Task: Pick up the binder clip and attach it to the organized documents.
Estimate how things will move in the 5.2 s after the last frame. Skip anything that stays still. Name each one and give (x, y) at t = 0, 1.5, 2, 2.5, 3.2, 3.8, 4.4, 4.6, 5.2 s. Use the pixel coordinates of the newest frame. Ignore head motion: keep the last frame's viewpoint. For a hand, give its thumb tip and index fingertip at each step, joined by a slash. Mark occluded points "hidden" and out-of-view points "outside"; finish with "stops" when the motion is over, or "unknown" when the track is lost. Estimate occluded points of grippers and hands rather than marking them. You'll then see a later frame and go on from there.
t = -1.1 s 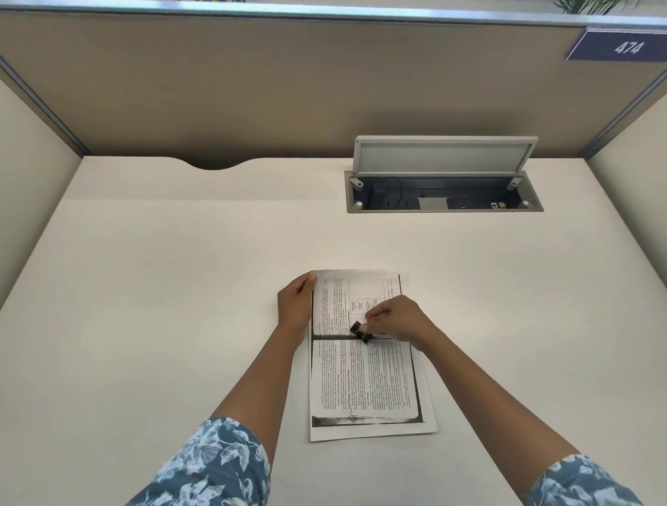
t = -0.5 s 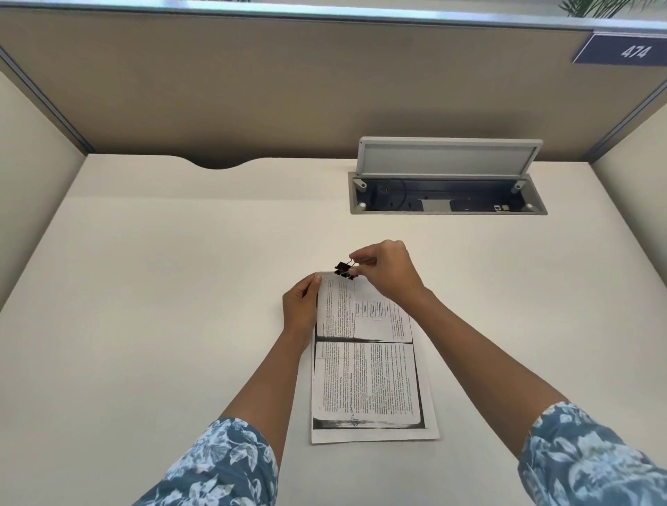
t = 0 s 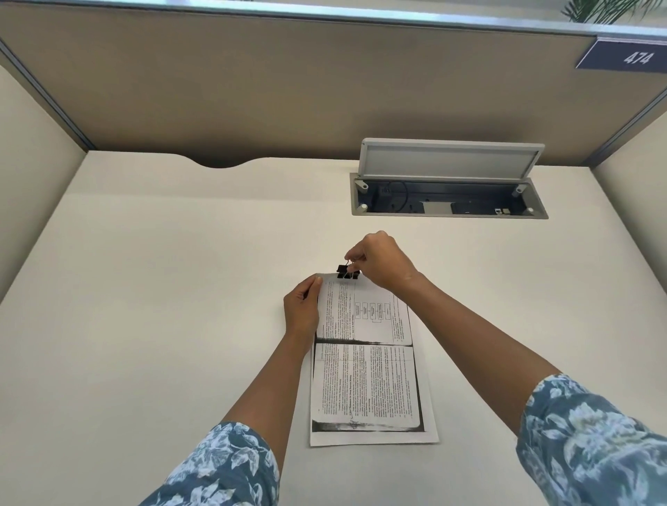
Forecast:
black binder clip: (347, 271) (342, 277) (340, 279) (338, 274) (315, 275) (320, 242) (294, 219) (286, 210) (286, 200)
stack of printed documents: (368, 354) (365, 354) (366, 353) (366, 349) (358, 341) (341, 303) (314, 278) (306, 267) (304, 254)
left hand: (318, 281)/(328, 280) (316, 281)/(322, 280) (317, 280)/(323, 279) (315, 278)/(322, 276) (297, 288)/(300, 286) (302, 344)/(298, 326) (270, 322)/(262, 297) (265, 313)/(250, 284) (262, 302)/(244, 262)
right hand: (359, 263)/(352, 258) (349, 274)/(344, 264) (346, 285)/(343, 265) (375, 275)/(401, 246) (404, 337)/(404, 347) (392, 316)/(385, 301) (367, 322)/(365, 293) (363, 309)/(359, 282) (355, 303)/(359, 272)

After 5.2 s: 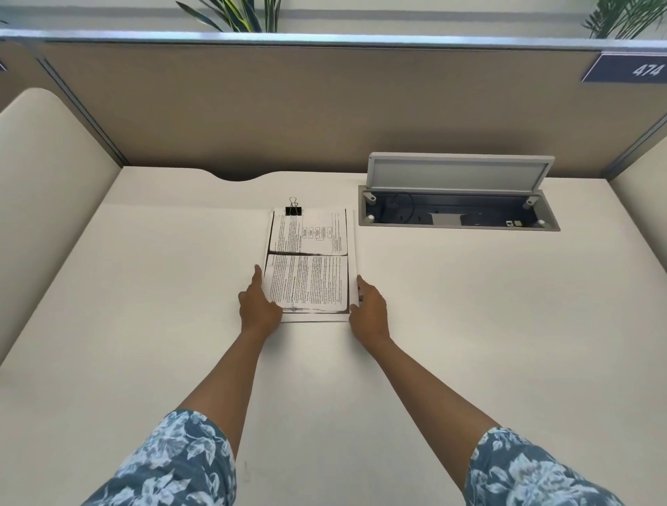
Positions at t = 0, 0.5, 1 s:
left hand: (269, 307)/(253, 268) (275, 310)/(258, 275) (287, 315)/(276, 296)

